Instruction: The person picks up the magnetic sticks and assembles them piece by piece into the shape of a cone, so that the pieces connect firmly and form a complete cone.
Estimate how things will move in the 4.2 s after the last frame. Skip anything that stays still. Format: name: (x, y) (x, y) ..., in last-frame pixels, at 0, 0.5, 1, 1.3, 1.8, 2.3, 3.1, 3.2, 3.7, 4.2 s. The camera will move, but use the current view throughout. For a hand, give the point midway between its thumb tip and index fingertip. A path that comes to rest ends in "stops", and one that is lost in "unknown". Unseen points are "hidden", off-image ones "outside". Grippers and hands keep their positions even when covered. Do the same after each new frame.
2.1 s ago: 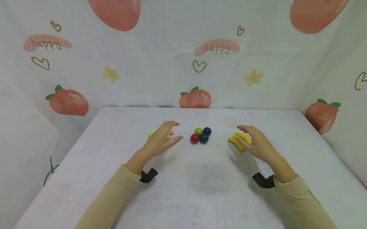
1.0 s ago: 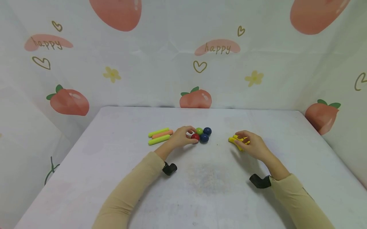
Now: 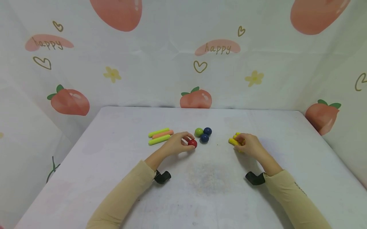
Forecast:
red magnetic ball: (193, 144) (195, 151) (197, 154) (197, 156) (200, 157) (204, 161) (210, 161) (210, 162) (209, 167) (209, 167)
curved yellow magnetic stick: (236, 144) (229, 149) (215, 158) (213, 160) (211, 169) (199, 178) (199, 170) (198, 169) (195, 169) (195, 169)
left hand: (193, 145) (194, 151) (196, 155) (197, 157) (198, 157) (201, 162) (192, 170) (191, 168) (189, 166) (188, 165)
right hand: (234, 145) (227, 150) (213, 159) (210, 161) (205, 163) (202, 165) (209, 164) (210, 165) (210, 170) (228, 146)

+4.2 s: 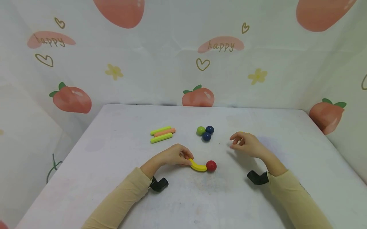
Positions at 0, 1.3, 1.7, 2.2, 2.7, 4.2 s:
curved yellow magnetic stick: (197, 167) (197, 167) (197, 167) (197, 167) (197, 167) (208, 176)
curved yellow magnetic stick: hidden (241, 142) (234, 146) (225, 151) (221, 155) (217, 154)
left hand: (190, 164) (190, 163) (190, 163) (190, 164) (190, 164) (197, 177)
right hand: (230, 145) (239, 142) (231, 146) (222, 151) (219, 155) (212, 158)

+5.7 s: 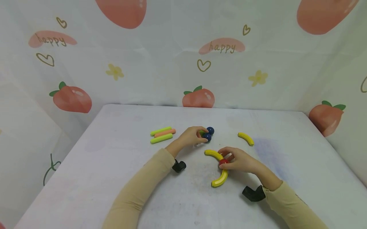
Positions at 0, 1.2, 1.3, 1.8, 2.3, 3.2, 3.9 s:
red magnetic ball: (224, 163) (224, 164) (224, 164) (223, 164) (222, 165) (217, 171) (201, 179)
curved yellow magnetic stick: (221, 180) (221, 180) (221, 180) (222, 180) (220, 181) (206, 183) (186, 177)
curved yellow magnetic stick: (214, 154) (215, 153) (214, 154) (214, 154) (213, 155) (213, 157) (213, 170)
dark blue magnetic ball: (207, 137) (200, 145) (198, 147) (199, 153) (199, 153) (202, 150) (210, 155)
left hand: (206, 138) (199, 145) (198, 148) (198, 154) (198, 153) (200, 150) (206, 154)
right hand: (217, 161) (218, 161) (218, 161) (217, 161) (215, 162) (211, 160) (209, 157)

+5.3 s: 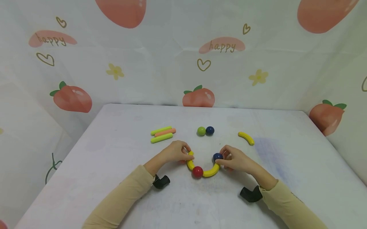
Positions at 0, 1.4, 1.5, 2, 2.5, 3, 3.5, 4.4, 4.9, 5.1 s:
curved yellow magnetic stick: (247, 137) (247, 137) (247, 137) (246, 138) (239, 141) (228, 147) (224, 150) (221, 150) (219, 149) (217, 149)
right hand: (217, 160) (246, 134) (246, 135) (245, 139) (238, 142) (226, 146) (221, 149) (215, 154) stops

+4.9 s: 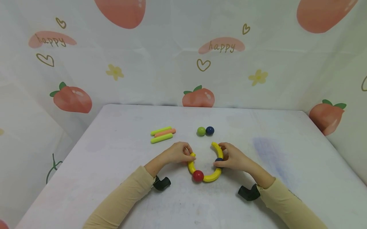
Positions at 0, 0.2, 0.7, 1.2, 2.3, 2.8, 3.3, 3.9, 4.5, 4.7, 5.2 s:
red magnetic ball: (198, 176) (200, 176) (206, 178) (209, 179) stops
curved yellow magnetic stick: (191, 164) (192, 165) (194, 169) (195, 171) stops
curved yellow magnetic stick: (214, 177) (216, 176) (221, 175) stops
green magnetic ball: (201, 132) (201, 132) (201, 132) (201, 132) (201, 132) (201, 131) (200, 138) (198, 151) stops
left hand: (192, 158) (192, 159) (193, 163) (194, 163) (200, 128) (202, 132) (200, 138) (198, 152) stops

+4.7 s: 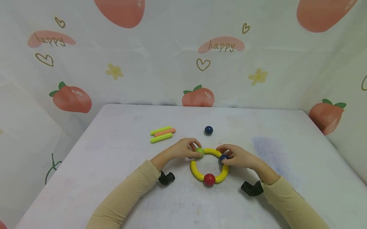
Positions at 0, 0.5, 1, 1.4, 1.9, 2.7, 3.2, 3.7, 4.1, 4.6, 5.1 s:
red magnetic ball: (209, 179) (209, 179) (209, 180) (209, 180) (208, 181) (207, 174) (205, 171) stops
curved yellow magnetic stick: (195, 172) (195, 172) (195, 174) (196, 173) (196, 173) (193, 167) (191, 165) stops
curved yellow magnetic stick: (224, 175) (223, 176) (223, 176) (223, 176) (222, 176) (219, 168) (217, 165) stops
curved yellow magnetic stick: (213, 151) (213, 152) (211, 153) (211, 153) (210, 154) (205, 148) (203, 146) stops
dark blue magnetic ball: (224, 159) (223, 159) (223, 159) (223, 159) (222, 160) (217, 152) (214, 150) stops
green magnetic ball: (200, 153) (199, 153) (198, 155) (198, 156) (197, 156) (193, 152) (190, 150) stops
left hand: (200, 153) (199, 153) (195, 161) (194, 161) (194, 161) (190, 156) (187, 151) (180, 142) (165, 134) (162, 137) (162, 139)
right hand: (218, 157) (216, 158) (215, 158) (214, 158) (214, 159) (215, 153) (213, 150) stops

